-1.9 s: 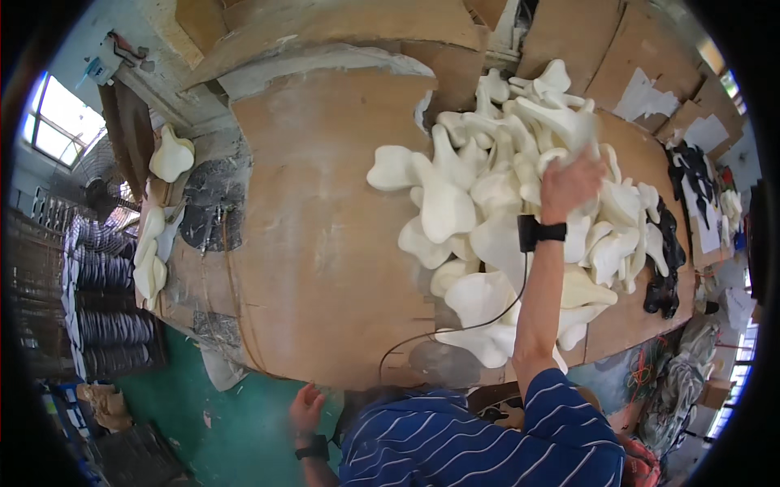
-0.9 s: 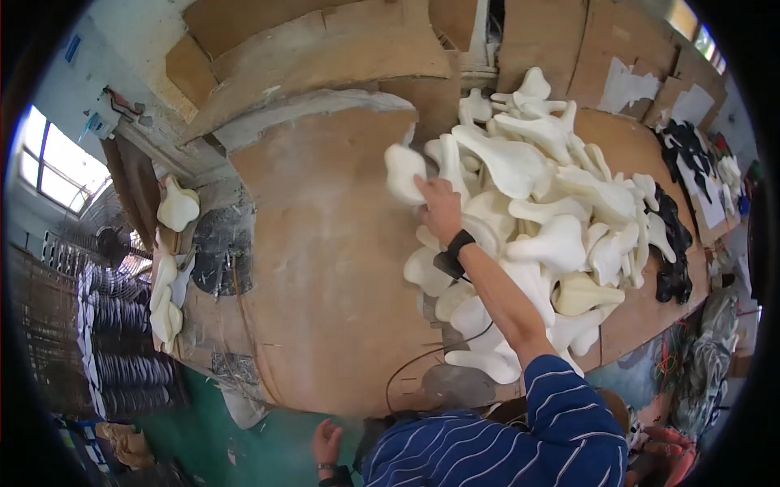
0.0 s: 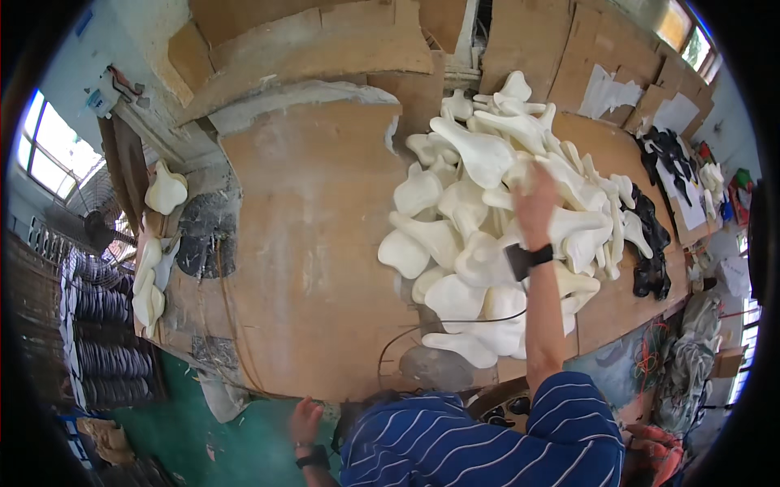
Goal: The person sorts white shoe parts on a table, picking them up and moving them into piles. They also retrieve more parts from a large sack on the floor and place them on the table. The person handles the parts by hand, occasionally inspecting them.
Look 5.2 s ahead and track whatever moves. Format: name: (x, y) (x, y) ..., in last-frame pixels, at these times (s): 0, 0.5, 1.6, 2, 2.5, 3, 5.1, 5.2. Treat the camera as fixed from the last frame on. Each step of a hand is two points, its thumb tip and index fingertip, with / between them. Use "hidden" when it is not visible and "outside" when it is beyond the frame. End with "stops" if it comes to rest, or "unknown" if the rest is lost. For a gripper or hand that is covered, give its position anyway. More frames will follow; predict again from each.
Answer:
white foam saddle pad: (419, 191) (423, 186) (585, 192) (592, 189) hidden hidden hidden hidden
left hand: (320, 408)/(309, 398) (319, 426)/(308, 417) (312, 420)/(302, 410) (321, 418)/(311, 410) (356, 437)/(354, 435) (380, 462)/(380, 460) (220, 434)/(223, 433) (224, 432)/(226, 431)
right hand: (514, 188)/(533, 166) (406, 212)/(404, 199) (612, 222)/(616, 220) (543, 220)/(563, 215) (499, 245)/(515, 223) (397, 381)/(391, 363) (186, 351)/(187, 343) (188, 351)/(189, 342)

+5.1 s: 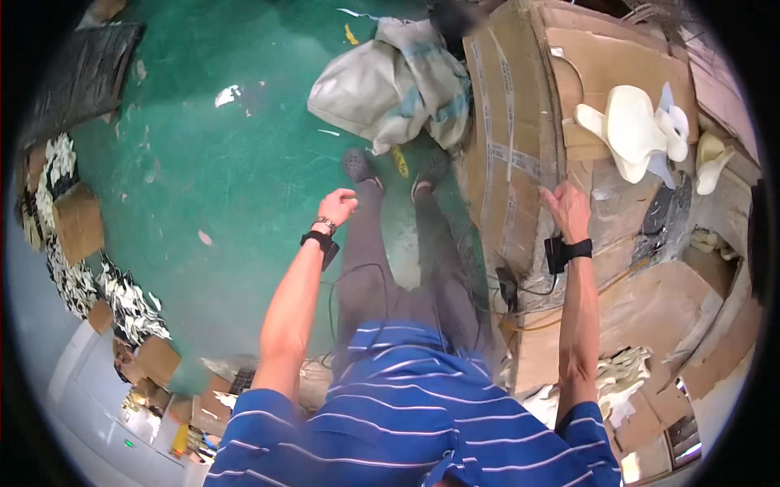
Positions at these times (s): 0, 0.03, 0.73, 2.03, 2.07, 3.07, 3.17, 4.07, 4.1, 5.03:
grey woven sack with blue stripes: (390, 88) (390, 88) (389, 91) (299, 102) (299, 95) (192, 76) (185, 67) (440, 15) (448, 28) (344, 41)
left hand: (353, 203)/(350, 194) (357, 201)/(354, 194) (386, 156)/(380, 148) (260, 161)/(268, 140) (251, 158)/(265, 138) (132, 230)/(122, 238) (98, 213)/(82, 214) (319, 250)/(317, 240) (322, 250)/(322, 243) (262, 122)/(216, 76)
right hand: (544, 190)/(560, 197) (543, 191)/(560, 198) (551, 205)/(563, 205) (203, 165)/(206, 144) (211, 165)/(212, 148) (298, 44)/outside (286, 93)/outside outside outside (348, 61)/(353, 36)

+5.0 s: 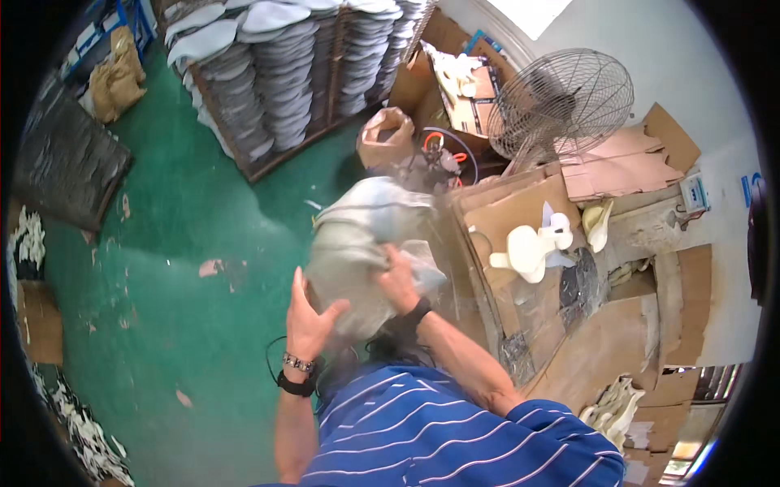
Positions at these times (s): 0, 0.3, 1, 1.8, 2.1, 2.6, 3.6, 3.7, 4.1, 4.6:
grey woven sack with blue stripes: (366, 253) (348, 205) (357, 131) (351, 70) (346, 59) (416, 77) (455, 160) (448, 160) (432, 169) (436, 159)
left hand: (343, 302)/(298, 268) (294, 246)/(312, 237) (319, 161)/(306, 151) (325, 93)/(325, 90) (325, 78)/(320, 79) (363, 64)/(354, 63) (280, 132)/(270, 137) (279, 130)/(268, 135) (273, 135)/(263, 142) (283, 139)/(273, 145)
right hand: (376, 268)/(375, 252) (330, 242)/(317, 230) (375, 170)/(382, 135) (358, 81)/(367, 79) (355, 65)/(362, 69) (411, 94)/(411, 95) (441, 170)/(438, 176) (441, 171)/(439, 177) (438, 178)/(439, 185) (429, 175)/(432, 182)

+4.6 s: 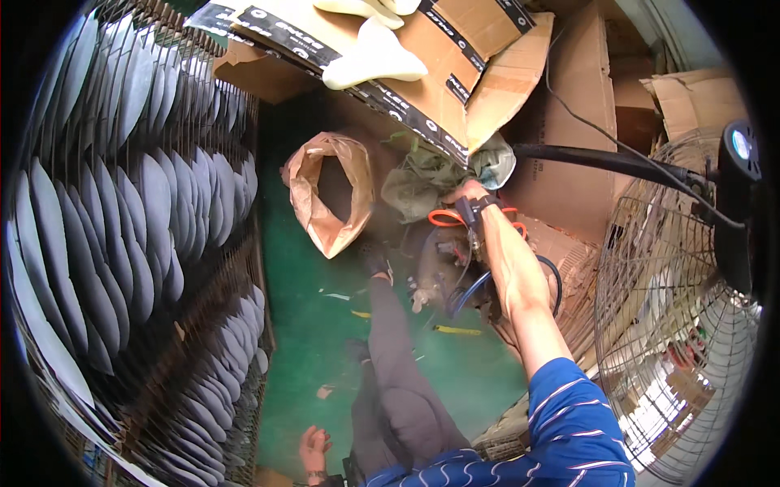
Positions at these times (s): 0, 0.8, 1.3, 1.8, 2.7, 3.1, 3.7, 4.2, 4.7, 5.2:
grey woven sack with blue stripes: (448, 178) (429, 174) (429, 174) (429, 174) hidden hidden hidden hidden hidden hidden
left hand: (320, 434)/(312, 427) (328, 438)/(322, 433) (334, 424)/(328, 416) (309, 445)/(297, 432) outside outside outside outside (194, 481)/(190, 462) (179, 471)/(181, 452)
right hand: (447, 195)/(454, 189) (465, 171)/(474, 168) (465, 183)/(471, 182) (400, 342)/(396, 324) (444, 412)/(442, 403) (447, 402)/(448, 392) (406, 419)/(410, 412) (429, 428)/(432, 421) outside (461, 444)/(463, 439)

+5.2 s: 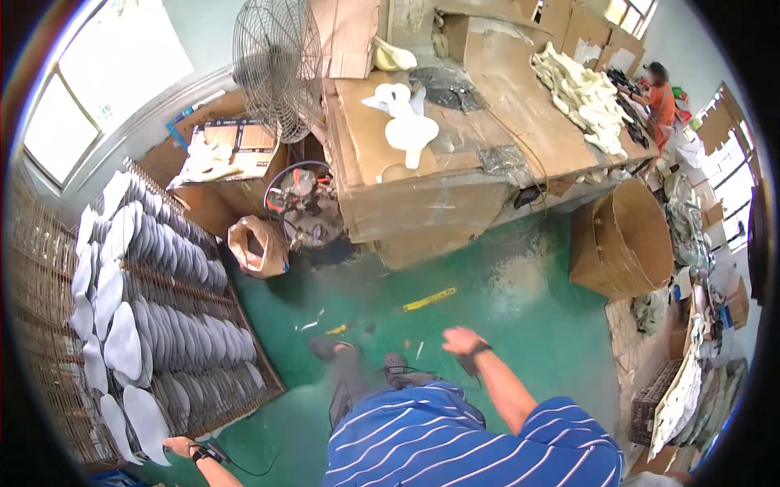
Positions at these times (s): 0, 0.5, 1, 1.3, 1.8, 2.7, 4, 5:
white foam saddle pad with slot: (394, 100) (394, 100) (394, 100) (394, 100) (394, 100) (394, 100) (351, 180) (339, 186)
left hand: (159, 439)/(174, 441) (165, 444)/(177, 449) (176, 460)/(190, 466) (204, 348)/(195, 344) (309, 226)/(311, 228) (349, 182)/(352, 186) (316, 158)/(312, 158) (373, 139)/(356, 117)
right hand: (445, 345)/(448, 341) (450, 356)/(456, 371) (442, 301)/(446, 305) (375, 206)/(369, 221) (329, 164)/(310, 179) (424, 145)/(431, 138) (408, 123)/(397, 128) (386, 109)/(377, 115)

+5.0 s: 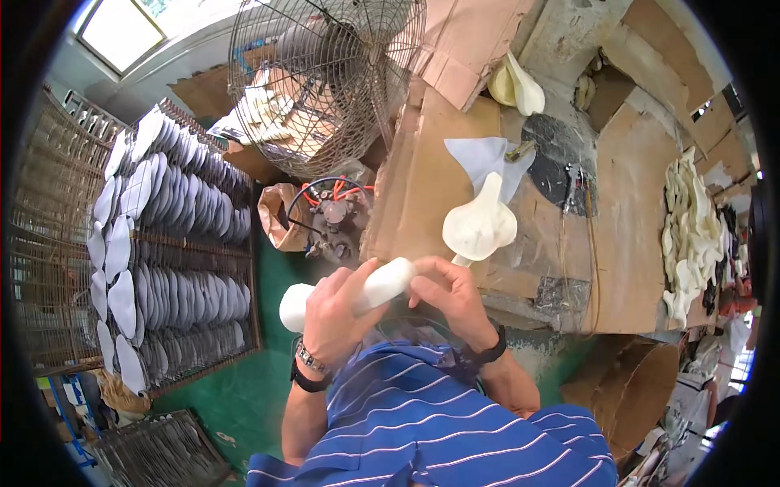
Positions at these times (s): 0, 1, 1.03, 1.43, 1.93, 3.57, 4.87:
white foam saddle pad with slot: (338, 298) (335, 294) (335, 294) (341, 299) (344, 303) (390, 302) (383, 311)
left hand: (382, 305)/(373, 262) (384, 297)/(384, 256) (384, 296)/(384, 255) (387, 304)/(384, 262) (388, 314)/(384, 270) (353, 249)/(355, 252) (328, 260)/(333, 265)
right hand: (416, 282)/(404, 273) (415, 269)/(410, 274) (415, 270)/(410, 274) (417, 272)/(407, 275) (413, 281)/(405, 282) (377, 270)/(372, 258) (355, 277)/(354, 273)

